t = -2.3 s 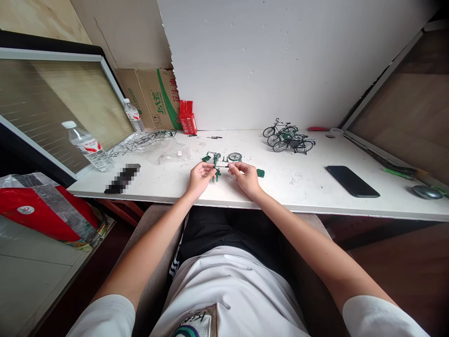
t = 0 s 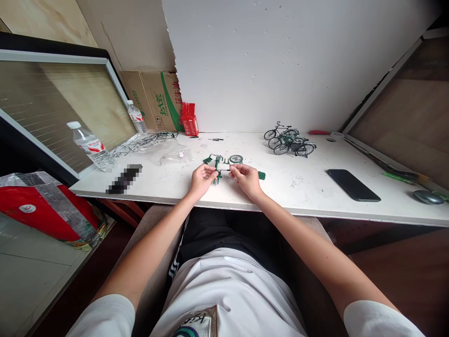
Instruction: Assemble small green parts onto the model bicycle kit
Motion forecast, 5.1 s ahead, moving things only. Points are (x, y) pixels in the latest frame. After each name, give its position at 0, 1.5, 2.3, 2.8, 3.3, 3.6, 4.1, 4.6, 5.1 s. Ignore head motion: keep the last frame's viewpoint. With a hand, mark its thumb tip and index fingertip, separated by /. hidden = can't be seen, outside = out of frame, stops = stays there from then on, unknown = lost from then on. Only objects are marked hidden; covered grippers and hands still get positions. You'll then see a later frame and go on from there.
right hand: (230, 166)/(229, 170) (227, 172)/(229, 170) (229, 169)/(233, 159) (231, 168)/(228, 166) (231, 166)/(226, 169) (231, 166)/(231, 165) stops

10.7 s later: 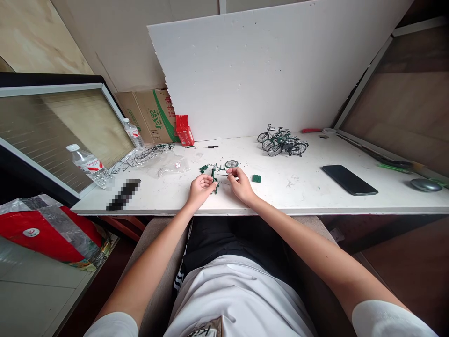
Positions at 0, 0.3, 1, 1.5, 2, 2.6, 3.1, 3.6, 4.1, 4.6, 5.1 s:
right hand: (229, 173)/(227, 173) (231, 179)/(228, 179) (237, 175)/(236, 166) (235, 175)/(233, 171) (239, 174)/(239, 180) (234, 172)/(233, 172) (223, 182)/(220, 183) (221, 184)/(219, 184) (219, 186)/(216, 185) (218, 185)/(213, 183) (220, 184)/(214, 182)

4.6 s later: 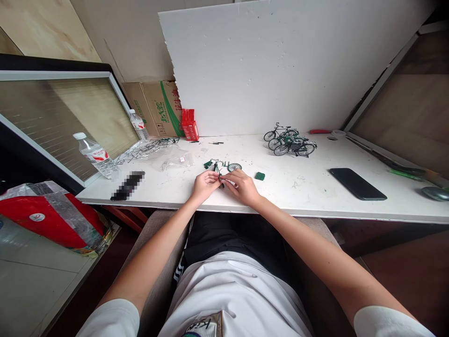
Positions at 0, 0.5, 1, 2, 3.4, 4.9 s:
green model bicycle frame: (218, 173) (219, 173) (219, 173) (198, 167) (202, 168) (207, 171)
curved green model fender: hidden hidden hidden (214, 175) (219, 185) (216, 182)
left hand: (223, 182)/(219, 176) (224, 180)/(218, 175) (224, 180)/(223, 175) (201, 168)/(199, 166) (203, 171)/(203, 169) (207, 174)/(207, 172)
right hand: (223, 181)/(218, 179) (225, 180)/(219, 178) (225, 180)/(221, 178) (216, 195)/(216, 178) (225, 184)/(224, 184) (219, 184)/(217, 181)

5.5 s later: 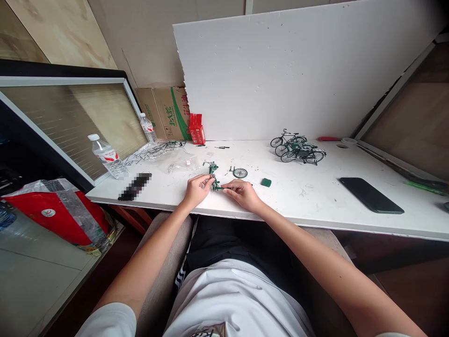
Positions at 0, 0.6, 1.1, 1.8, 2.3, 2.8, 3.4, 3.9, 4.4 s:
green model bicycle frame: (213, 176) (212, 176) (215, 174) (221, 176) (225, 178) (220, 176) (214, 174) stops
curved green model fender: (221, 188) (225, 183) (236, 188) (233, 188) (235, 188) (235, 182) (230, 179) (225, 186) (225, 185)
right hand: (223, 190)/(220, 187) (232, 181)/(229, 182) (224, 187)/(225, 185) (231, 181)/(230, 183) (231, 179)/(231, 183) (240, 174)/(233, 176) (233, 178)/(229, 179) (230, 183)/(226, 184) (227, 186)/(222, 185)

